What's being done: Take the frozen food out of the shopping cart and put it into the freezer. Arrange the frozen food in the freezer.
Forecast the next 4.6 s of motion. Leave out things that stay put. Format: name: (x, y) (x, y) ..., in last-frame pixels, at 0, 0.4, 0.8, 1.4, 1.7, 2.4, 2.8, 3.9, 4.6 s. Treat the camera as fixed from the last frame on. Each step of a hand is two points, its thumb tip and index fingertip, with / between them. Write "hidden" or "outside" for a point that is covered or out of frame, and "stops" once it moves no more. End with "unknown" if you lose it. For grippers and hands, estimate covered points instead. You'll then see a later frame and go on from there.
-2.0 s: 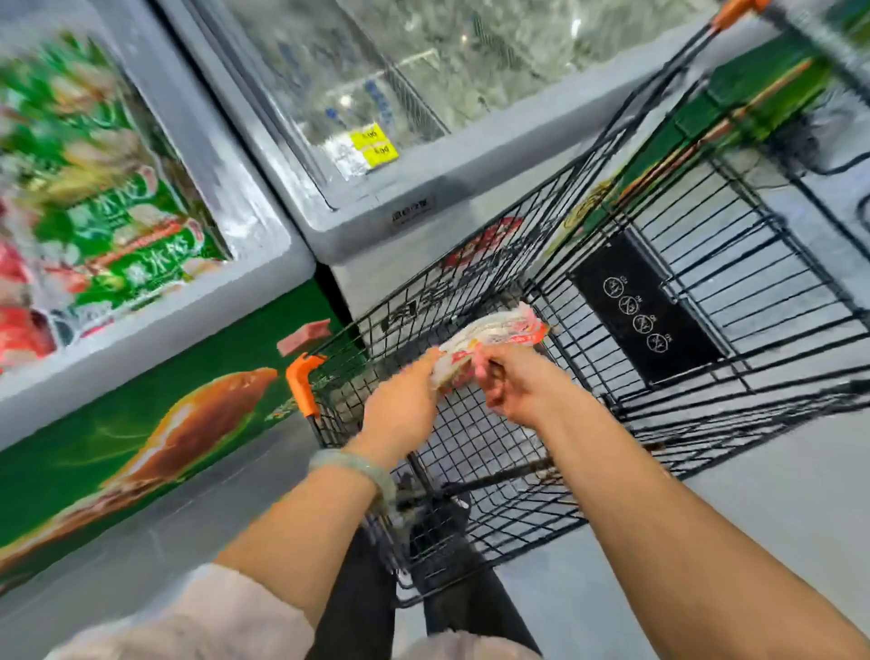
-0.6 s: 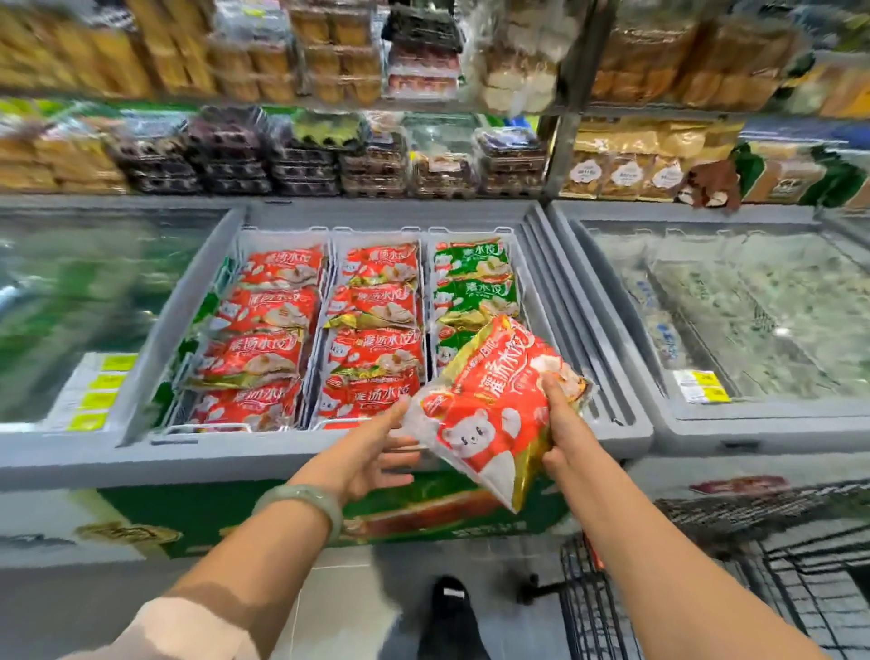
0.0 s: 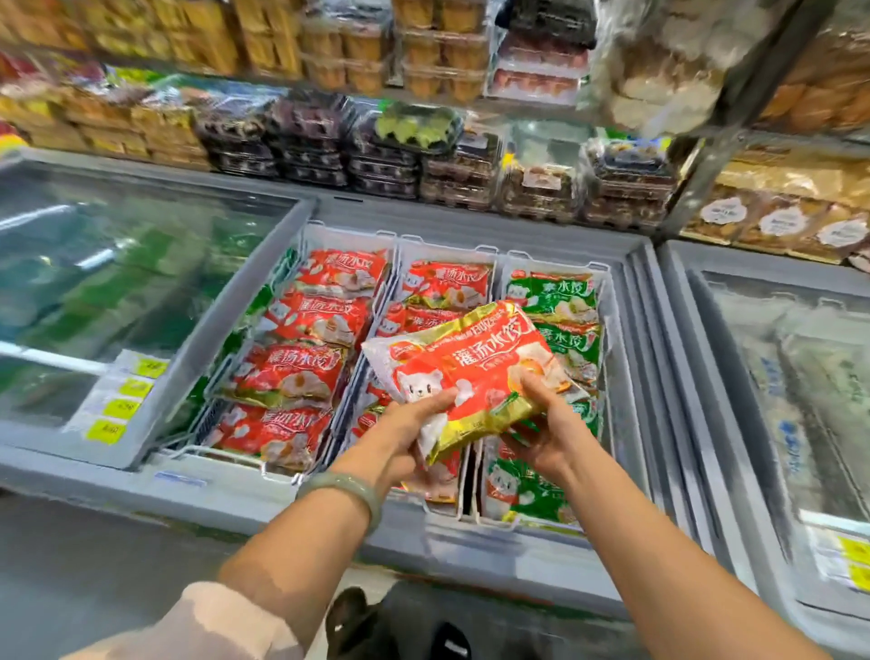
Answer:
red bag of frozen dumplings: (469, 373) (452, 359) (428, 321) (438, 264) (437, 271) (441, 274) (440, 274) (444, 281) (444, 281)
left hand: (462, 397)/(468, 395) (418, 354)/(427, 358) (387, 308)/(390, 320) (407, 249)/(394, 258) (400, 283)/(392, 280) (433, 321)/(426, 279) (428, 317)/(415, 283) (411, 388)/(402, 365) (406, 416)/(396, 383)
right hand: (521, 369)/(506, 385) (512, 365)/(498, 378) (483, 331)/(478, 330) (489, 273)/(490, 275) (479, 308)/(484, 314) (427, 319)/(450, 282) (428, 319)/(451, 292) (426, 393)/(437, 379) (409, 418)/(424, 393)

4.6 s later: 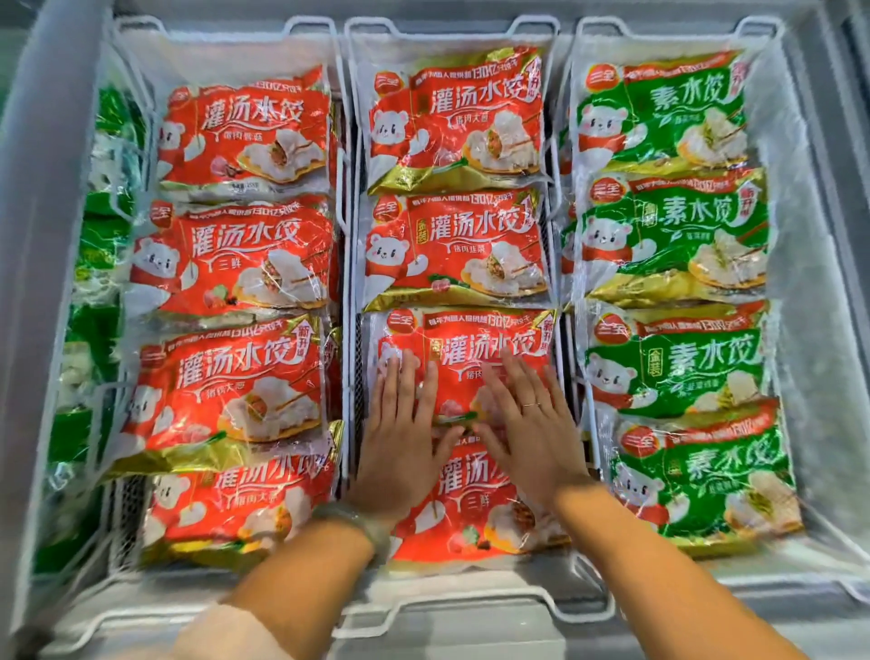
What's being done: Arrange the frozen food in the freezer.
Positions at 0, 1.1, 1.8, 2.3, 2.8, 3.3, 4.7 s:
left hand: (465, 431)/(428, 366) (568, 476)/(553, 398) (697, 462)/(677, 352) (702, 510)/(657, 433) (685, 336)/(665, 285) (683, 239)/(662, 189) (192, 395)/(137, 361)
right hand: (471, 432)/(480, 372) (646, 469)/(662, 432) (694, 480)/(730, 374) (710, 512)/(708, 420) (692, 363)/(710, 309) (711, 237)/(721, 191) (320, 355)/(315, 317)

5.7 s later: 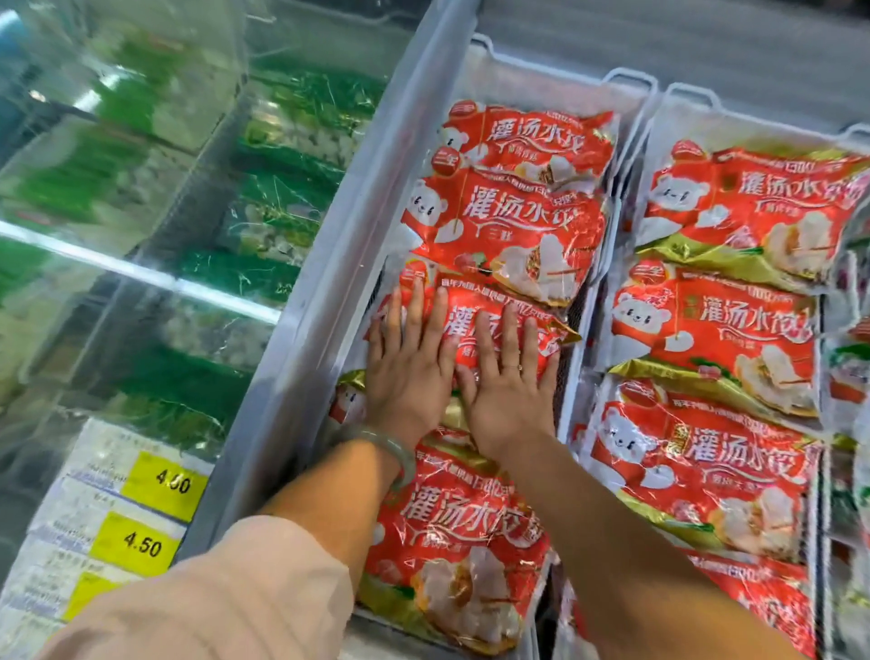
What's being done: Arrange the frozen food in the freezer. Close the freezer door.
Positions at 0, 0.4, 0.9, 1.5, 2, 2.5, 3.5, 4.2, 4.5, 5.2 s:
sliding glass freezer door with yellow price tags: (156, 279) (156, 279) (156, 279) (156, 279) (156, 279) (156, 279) outside outside (129, 304) (670, 431)
left hand: (447, 334)/(431, 284) (449, 329)/(431, 276) (483, 248)/(471, 208) (492, 251)/(467, 200) (421, 476)/(353, 441) (423, 474)/(349, 444) (287, 425)/(301, 373) (299, 501)/(335, 482) (470, 532)/(469, 384) outside
right hand: (466, 360)/(489, 311) (475, 347)/(493, 303) (487, 282)/(503, 224) (498, 277)/(549, 220) (425, 592)/(472, 487) (407, 619)/(445, 487) (380, 379)/(340, 276) (357, 449)/(322, 390) (541, 542)/(538, 473) outside

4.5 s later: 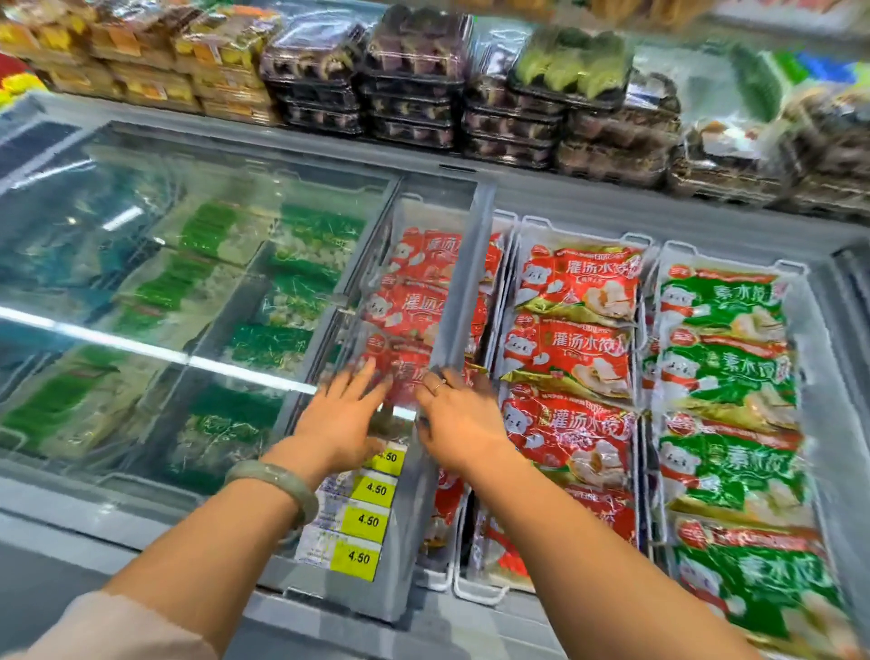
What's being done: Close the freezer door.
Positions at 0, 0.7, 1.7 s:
sliding glass freezer door with yellow price tags: (238, 340) (493, 388) (648, 418)
left hand: (401, 434)/(399, 367) (662, 479)/(651, 373) (855, 533)/(819, 428)
right hand: (432, 431)/(432, 404) (791, 562)/(770, 494) outside

